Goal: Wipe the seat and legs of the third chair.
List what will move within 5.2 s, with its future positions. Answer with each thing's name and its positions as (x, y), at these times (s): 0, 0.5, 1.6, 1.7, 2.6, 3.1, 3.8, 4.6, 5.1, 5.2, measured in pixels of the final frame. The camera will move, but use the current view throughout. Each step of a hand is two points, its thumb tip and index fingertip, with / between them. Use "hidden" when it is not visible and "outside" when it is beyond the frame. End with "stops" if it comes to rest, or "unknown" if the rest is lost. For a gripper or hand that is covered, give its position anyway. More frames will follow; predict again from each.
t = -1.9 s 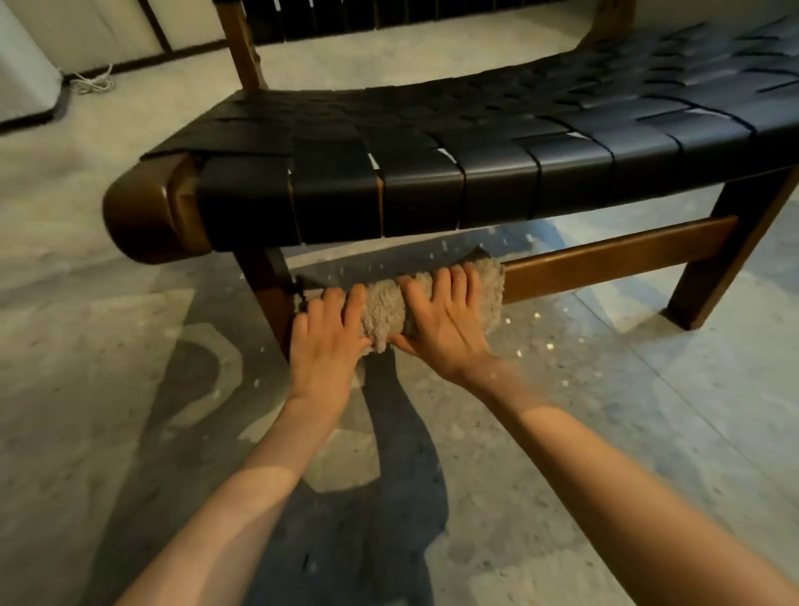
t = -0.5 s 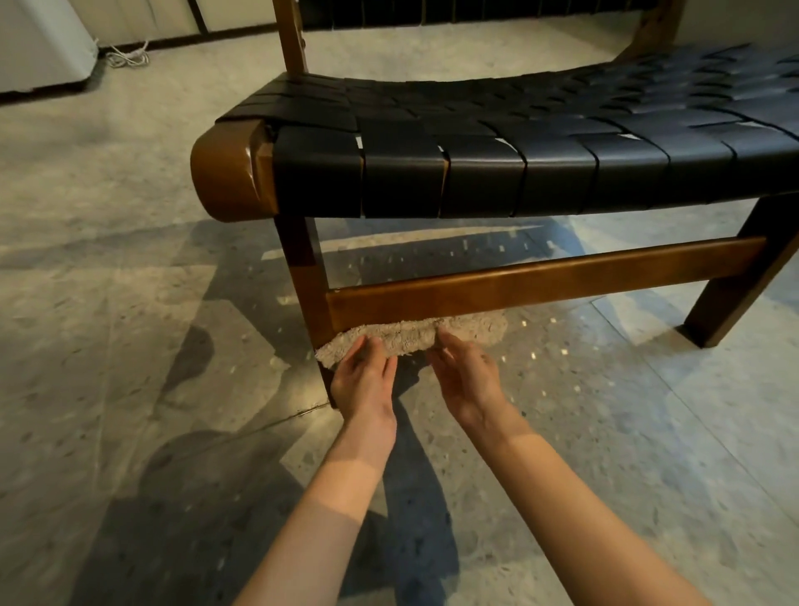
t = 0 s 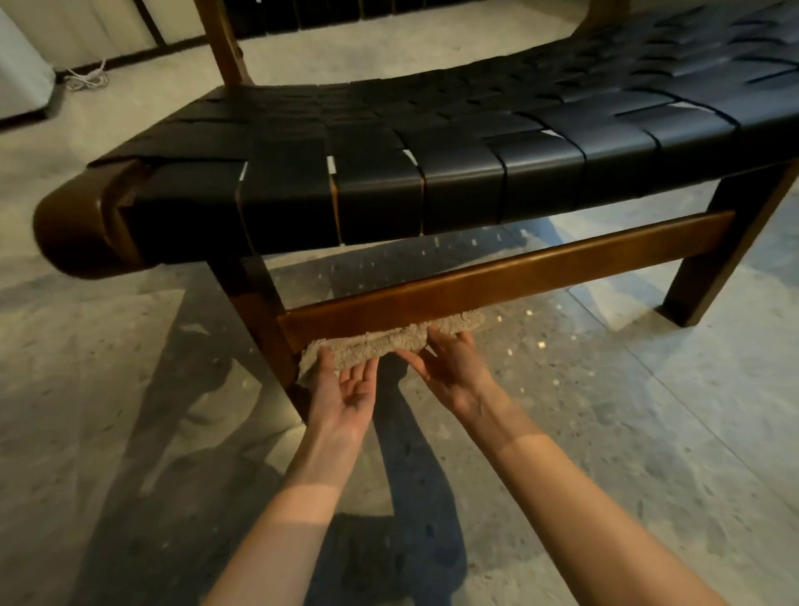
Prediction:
gray fluffy cleaning cloth: (392, 340) (603, 285) (746, 207) (735, 211) (711, 190) (719, 295) (670, 294) (664, 311) (697, 330) (701, 337)
left hand: (333, 341)/(357, 342) (567, 286)/(581, 286) (656, 258)/(687, 202) (644, 253)/(665, 196) (659, 252)/(645, 215) (662, 251)/(649, 213) (662, 248)/(648, 211) (662, 251)/(673, 202) (618, 264)/(651, 202) (631, 275)/(651, 205)
right hand: (426, 331)/(429, 311) (634, 281)/(639, 261) (729, 197)/outside (736, 194)/outside (751, 149)/outside (743, 249)/(747, 242) (698, 257)/(716, 257) (677, 285)/(706, 278) (722, 306)/(746, 287) (715, 314)/(753, 290)

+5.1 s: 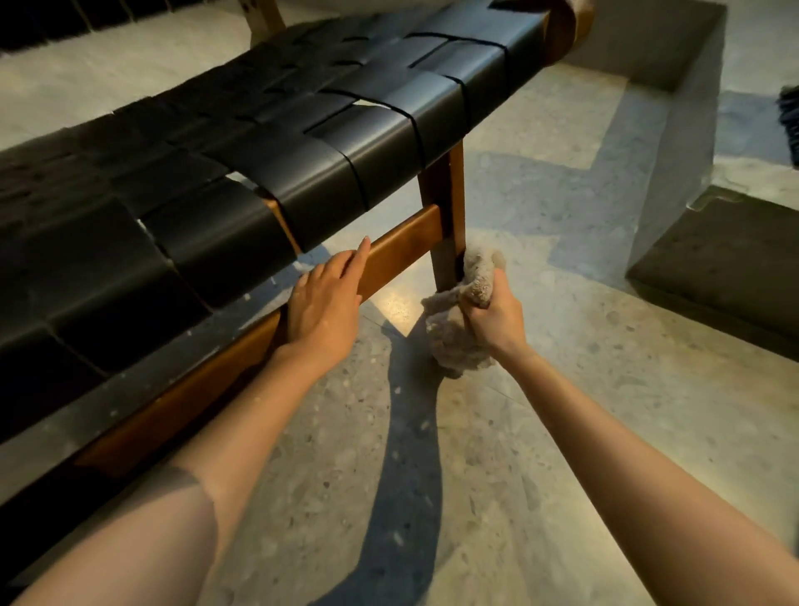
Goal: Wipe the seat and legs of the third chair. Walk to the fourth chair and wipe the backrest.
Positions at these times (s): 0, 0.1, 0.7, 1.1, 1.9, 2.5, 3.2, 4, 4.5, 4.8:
gray fluffy cleaning cloth: (456, 319) (457, 327) (496, 398) hidden hidden hidden hidden hidden hidden hidden
left hand: (363, 291)/(360, 226) (373, 301)/(357, 232) (447, 290)/(439, 287) unknown
right hand: (463, 291)/(474, 267) (457, 304)/(476, 272) (519, 226)/(541, 270) unknown

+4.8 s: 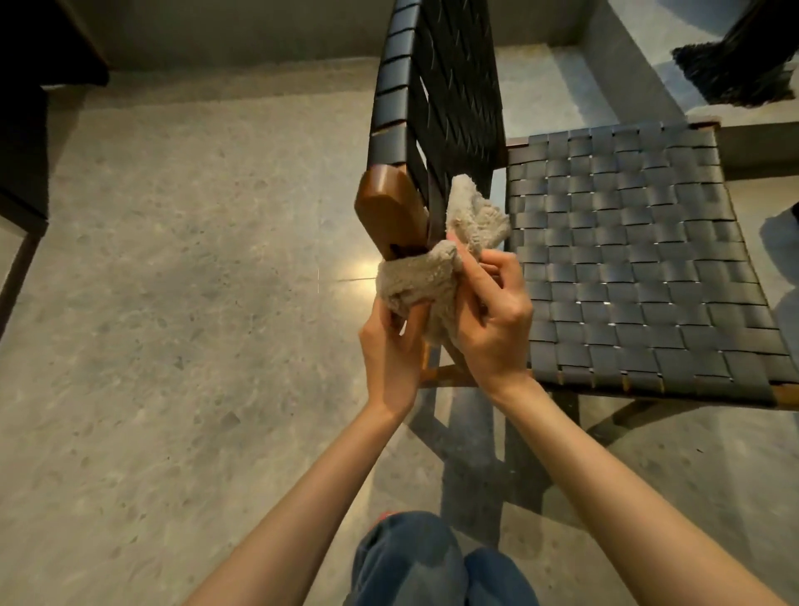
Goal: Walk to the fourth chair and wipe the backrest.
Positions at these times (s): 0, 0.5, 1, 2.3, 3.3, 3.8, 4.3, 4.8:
gray fluffy cleaning cloth: (434, 272) (473, 354) (488, 379) (546, 378) (655, 397) (775, 399) (735, 403) (578, 391)
left hand: (421, 302)/(415, 297) (462, 360)/(453, 340) (466, 382)/(471, 384) (519, 384)/(548, 360) (642, 394)/(682, 377) (778, 414)/outside (705, 410)/(754, 389) (530, 395)/(567, 365)
right hand: (458, 278)/(466, 238) (497, 351)/(504, 330) (500, 381)/(501, 361) (535, 391)/(548, 389) (692, 409)/(700, 407) outside (759, 407)/(764, 388) (595, 402)/(603, 387)

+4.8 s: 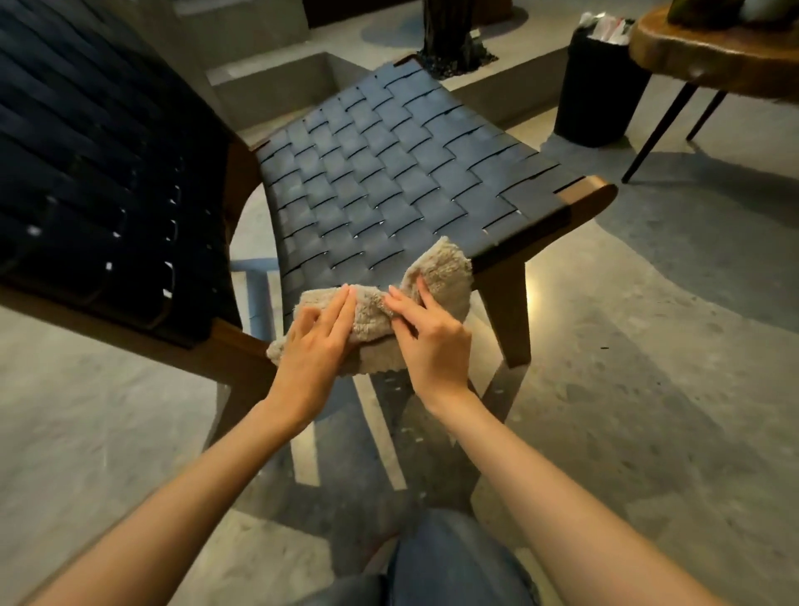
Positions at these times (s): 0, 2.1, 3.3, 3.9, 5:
gray fluffy cleaning cloth: (377, 319) (511, 363) (513, 362) (452, 375) (373, 356)
left hand: (338, 363)/(347, 295) (500, 359)/(490, 351) (486, 375)/(459, 339) (427, 324)/(424, 311) (363, 325)/(366, 273)
right hand: (395, 318)/(391, 293) (529, 337)/(517, 321) (522, 307)/(530, 298) (466, 356)/(485, 326) (390, 342)/(401, 330)

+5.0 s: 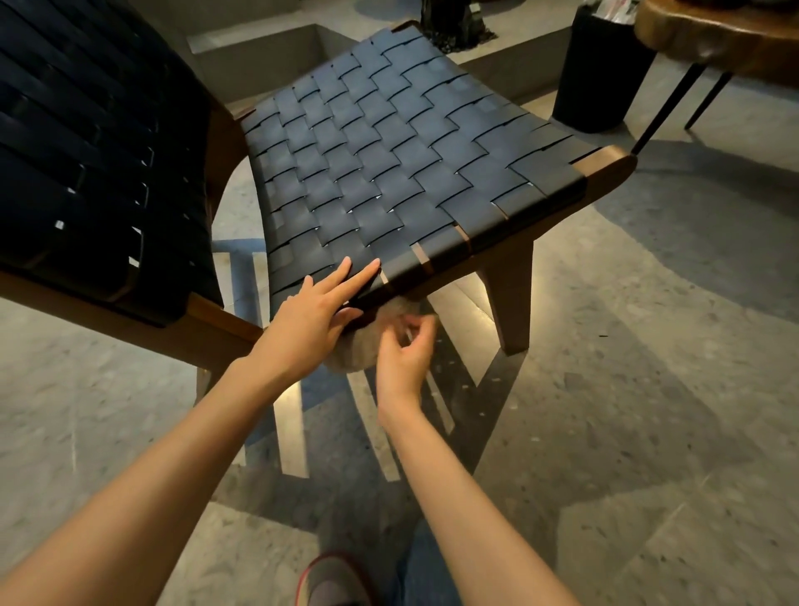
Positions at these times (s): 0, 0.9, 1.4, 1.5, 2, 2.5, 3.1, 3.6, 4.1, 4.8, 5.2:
gray fluffy cleaning cloth: (368, 340) (288, 391) (399, 323) (398, 323) (321, 368) (275, 394) (208, 473) (185, 502) (166, 453) (118, 334) outside
left hand: (358, 306)/(362, 248) (318, 308)/(349, 274) (319, 305)/(347, 273) (319, 305)/(346, 274) (299, 326)/(325, 287) (202, 409)/(208, 379) (168, 453)/(196, 401) (159, 473)/(178, 429) (119, 406)/(100, 407) (75, 319)/(55, 305) outside
right hand: (388, 325)/(399, 312) (308, 371)/(316, 358) (429, 302)/(444, 292) (429, 303)/(442, 293) (336, 355)/(347, 343) (286, 388)/(338, 363) (221, 447)/(233, 435) (191, 462)/(191, 462) (197, 393)/(209, 379) (145, 310)/(144, 309) outside

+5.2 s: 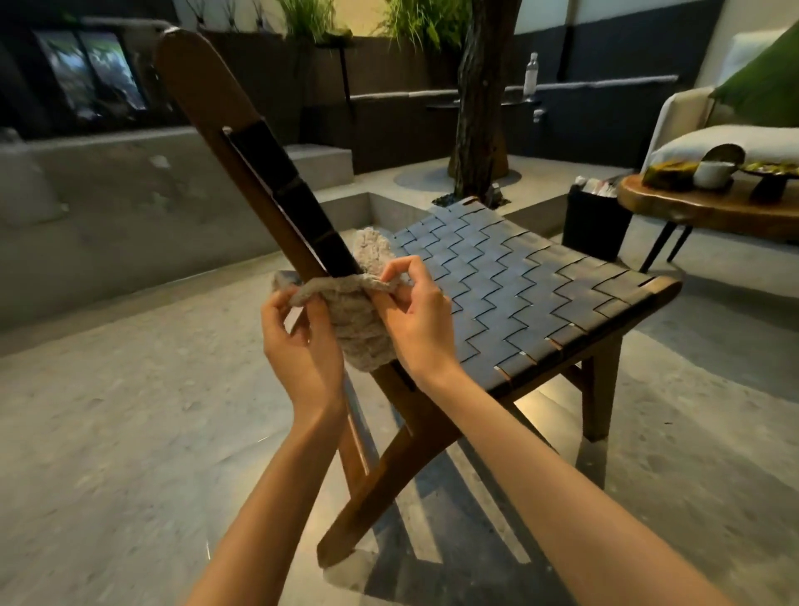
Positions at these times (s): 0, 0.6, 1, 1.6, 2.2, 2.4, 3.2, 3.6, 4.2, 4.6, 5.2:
gray fluffy cleaning cloth: (353, 310) (275, 210) (323, 266) (430, 465) (415, 464) (401, 480) (341, 558) (379, 495) (419, 463) (414, 494) (559, 279)
left hand: (314, 288)/(302, 280) (223, 173)/(200, 164) (286, 257)/(273, 242) (415, 441)/(405, 430) (409, 447)/(405, 429) (394, 470)/(391, 456) (336, 549)/(336, 543) (373, 501)/(365, 470) (407, 455)/(396, 437) (399, 487)/(391, 474) (527, 256)/(527, 230)
right hand: (374, 293)/(380, 275) (302, 174)/(313, 149) (347, 240)/(353, 227) (455, 468)/(459, 464) (422, 453)/(432, 437) (407, 471)/(423, 449) (354, 545)/(358, 530) (399, 508)/(393, 493) (434, 450)/(446, 440) (429, 478)/(433, 475) (556, 250)/(559, 236)

